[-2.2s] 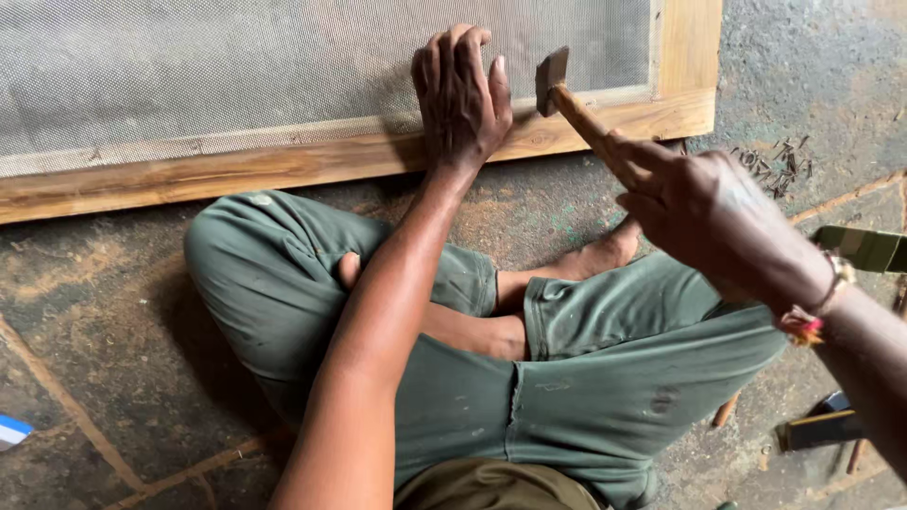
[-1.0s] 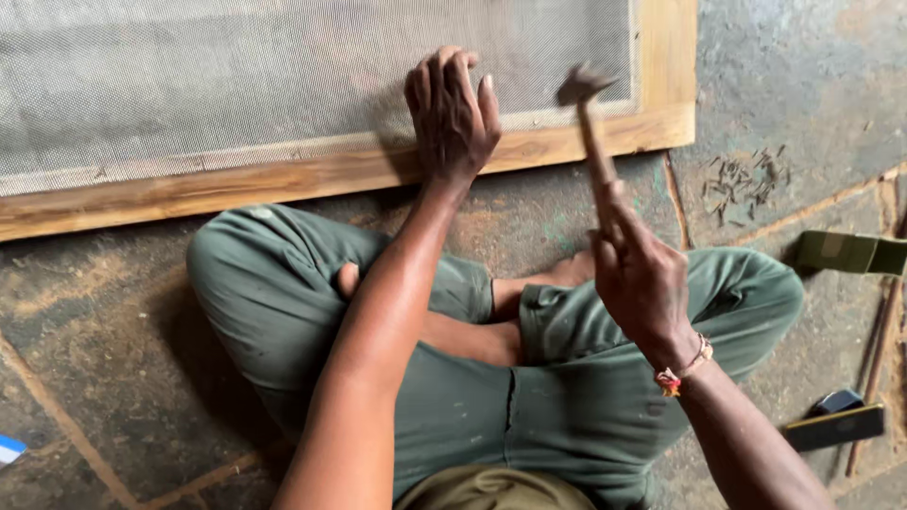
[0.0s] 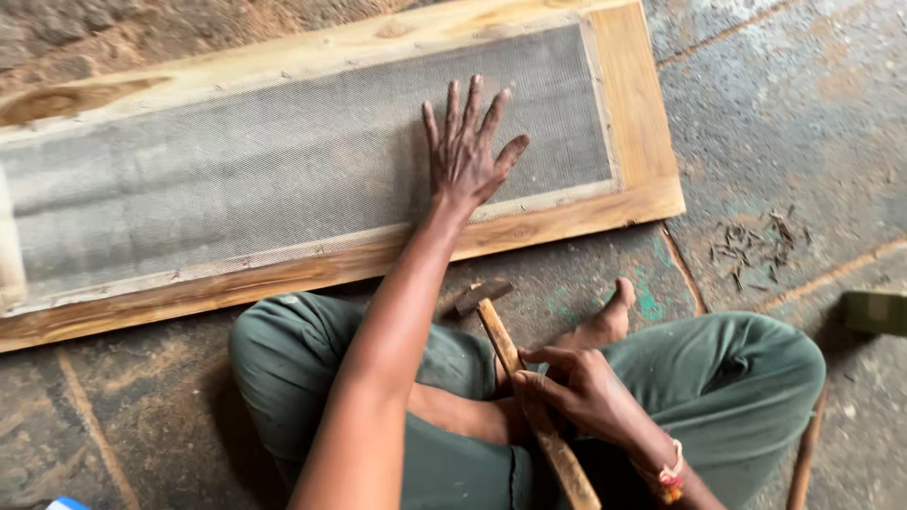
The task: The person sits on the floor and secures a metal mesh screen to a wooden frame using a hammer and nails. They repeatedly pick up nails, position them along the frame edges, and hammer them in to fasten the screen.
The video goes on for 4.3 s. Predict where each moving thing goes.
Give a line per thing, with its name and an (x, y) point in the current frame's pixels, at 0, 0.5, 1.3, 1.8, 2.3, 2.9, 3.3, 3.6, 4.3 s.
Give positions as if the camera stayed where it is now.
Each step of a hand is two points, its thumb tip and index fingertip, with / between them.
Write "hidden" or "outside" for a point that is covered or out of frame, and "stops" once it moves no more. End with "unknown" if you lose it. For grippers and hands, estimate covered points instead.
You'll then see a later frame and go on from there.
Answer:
left hand: (524, 142)/(502, 90) (529, 135)/(499, 78) (431, 148)/(394, 102) (433, 160)/(387, 101) (394, 184)/(356, 153) (396, 185)/(359, 157) (401, 183)/(365, 157) (409, 177)/(369, 148) (536, 259)/(535, 228)
right hand: (525, 378)/(521, 356) (532, 371)/(528, 358) (549, 364)/(546, 355) (745, 265)/(752, 264) (780, 252)/(780, 245) (770, 240)/(771, 244) (773, 247)/(770, 243) (768, 240)/(762, 241) (631, 246)/(633, 245)

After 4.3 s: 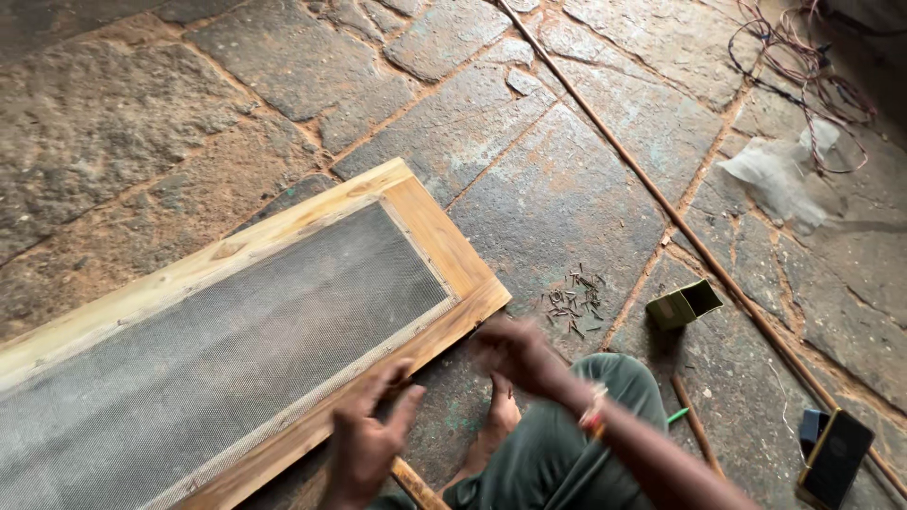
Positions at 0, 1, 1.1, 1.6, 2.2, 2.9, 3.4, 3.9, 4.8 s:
hammer with wooden handle: (421, 492) (421, 492) (421, 492) (421, 492) (421, 492) (421, 492) outside (370, 425) (378, 434)
small metal nail: hidden (290, 392) (294, 390) (300, 390) (308, 388) (306, 389) (309, 396) (311, 405) (309, 405)
left hand: (409, 393)/(399, 367) (295, 384)/(296, 384) (300, 384)/(300, 388) (305, 383)/(306, 385) (312, 379)/(311, 385) (311, 386)/(309, 386) (315, 393)/(315, 389) (316, 399)/(316, 394) (314, 402)/(311, 396)
right hand: (487, 344)/(487, 342) (329, 393)/(327, 378) (329, 387)/(327, 377) (337, 396)/(324, 389) (339, 393)/(327, 389) (342, 394)/(334, 390) (400, 497)/(421, 466) (388, 467)/(374, 401) (385, 459)/(360, 413)

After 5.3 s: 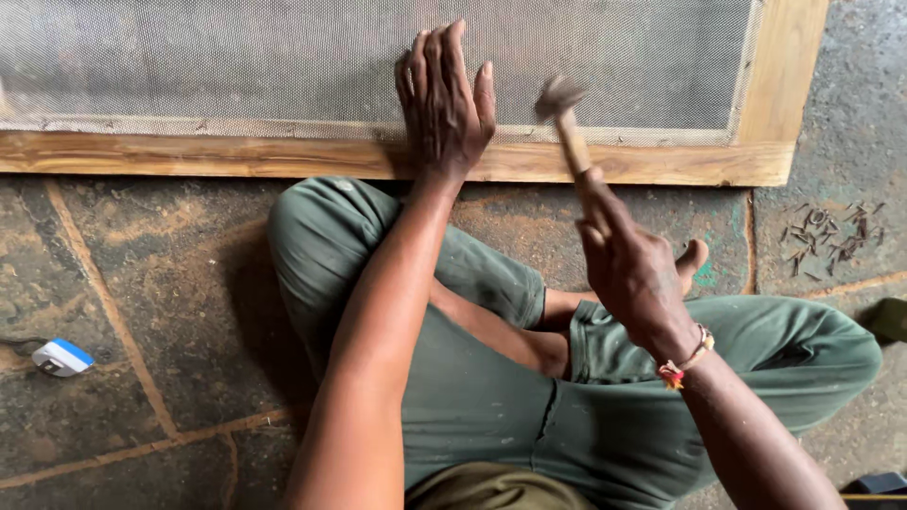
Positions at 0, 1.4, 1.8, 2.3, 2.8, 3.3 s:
hammer with wooden handle: (592, 198) (626, 188) (628, 179) (605, 205) (589, 227) (564, 322)
left hand: (483, 66)/(454, 23) (482, 64)/(450, 27) (482, 62)/(448, 25) (481, 61)/(449, 24) (482, 70)/(452, 36) (414, 47)/(350, 20)
right hand: (583, 227)/(599, 166) (601, 178)/(597, 128) (604, 188)/(593, 130) (584, 237)/(595, 187) (581, 266)/(588, 216) (632, 292)/(622, 277)

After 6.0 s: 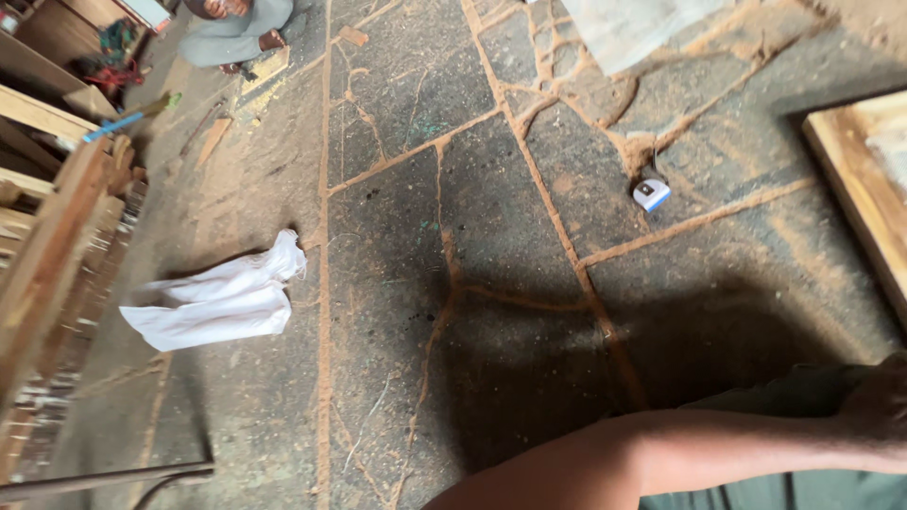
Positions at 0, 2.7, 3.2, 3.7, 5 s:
left hand: outside (635, 249)/(648, 249) (455, 215)/(484, 231) (698, 175)/(709, 158) (838, 351)/(857, 354)

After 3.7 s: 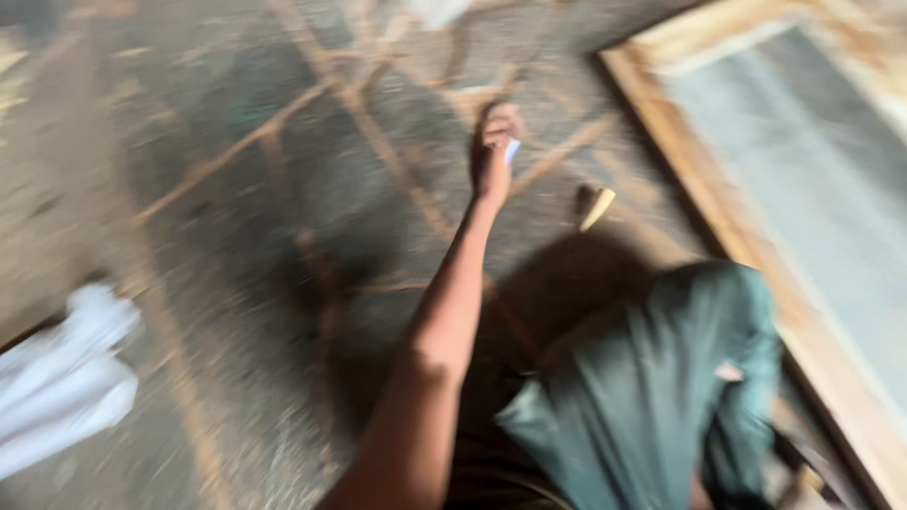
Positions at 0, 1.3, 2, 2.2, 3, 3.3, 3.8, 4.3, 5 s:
pointed wooden cone: (597, 208) hidden (861, 399) (845, 415) (839, 402) (853, 421) (871, 410) (890, 416) (868, 382)
left hand: (523, 122)/(530, 101) (659, 253)/(671, 250) (838, 397)/(834, 358) (825, 376)/(833, 381) (814, 416)/(832, 382) (825, 424)/(849, 402) (832, 420)/(844, 391) (836, 413)/(852, 391) (825, 377)/(818, 353)
right hand: (857, 472)/(894, 482) outside outside outside outside outside outside outside outside

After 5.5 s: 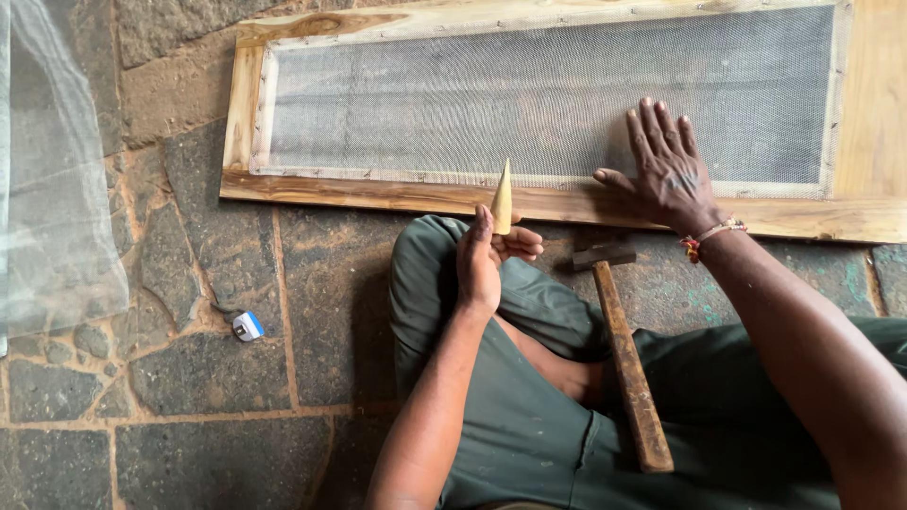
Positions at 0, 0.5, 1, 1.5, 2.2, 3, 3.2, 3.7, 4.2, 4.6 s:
pointed wooden cone: (502, 201) (516, 212) (516, 216) (502, 208) (505, 210) (500, 202) (500, 205) (508, 204) (511, 205) (514, 217)
left hand: (477, 214)/(517, 221) (495, 220)/(526, 205) (495, 217)/(527, 214) (485, 213)/(509, 204) (484, 212)/(505, 205) (506, 216)/(511, 201) (504, 216)/(509, 199) (505, 219)/(515, 196) (508, 220)/(516, 197) (516, 228)/(513, 208)
right hand: (600, 168)/(637, 98) (681, 122)/(747, 66) (663, 135)/(733, 75) (533, 259)/(526, 233) (530, 256)/(517, 195) (525, 261)/(538, 203) (528, 262)/(542, 207) (532, 260)/(542, 214) (532, 249)/(540, 213) (540, 240)/(538, 212)

